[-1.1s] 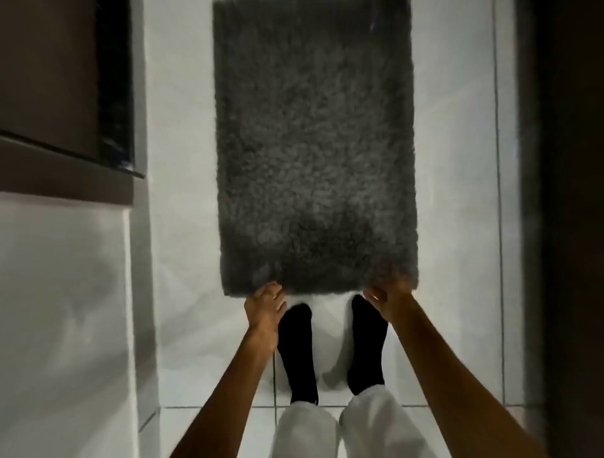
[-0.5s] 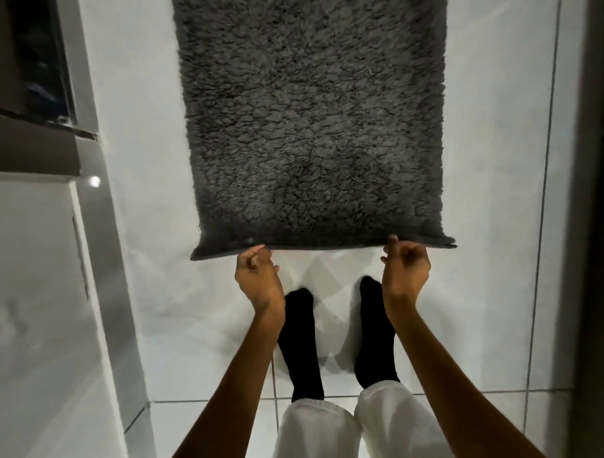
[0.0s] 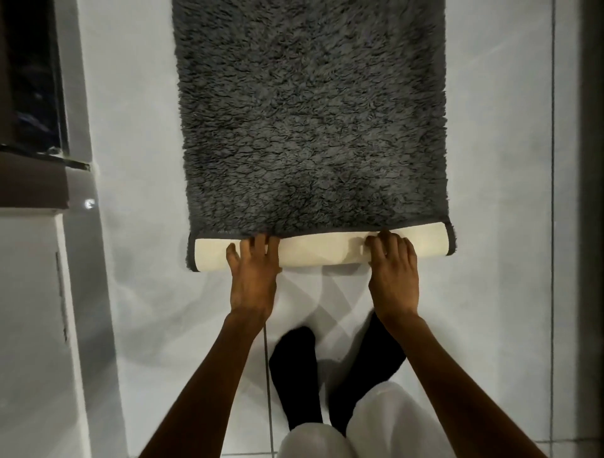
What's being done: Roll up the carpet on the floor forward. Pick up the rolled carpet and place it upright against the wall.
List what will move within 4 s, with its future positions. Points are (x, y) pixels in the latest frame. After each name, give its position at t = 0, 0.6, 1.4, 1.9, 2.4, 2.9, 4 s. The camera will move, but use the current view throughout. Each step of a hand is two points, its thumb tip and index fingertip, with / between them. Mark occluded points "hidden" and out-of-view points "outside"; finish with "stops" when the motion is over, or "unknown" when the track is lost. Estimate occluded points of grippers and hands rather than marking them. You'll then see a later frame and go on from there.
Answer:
dark gray shaggy carpet with cream backing: (316, 132) (316, 67) outside outside outside outside outside
left hand: (271, 271)/(270, 239) (315, 210)/(280, 169) (308, 90)/(285, 52) outside outside outside outside
right hand: (386, 267)/(376, 242) (375, 180)/(377, 163) (314, 21)/outside outside outside outside outside

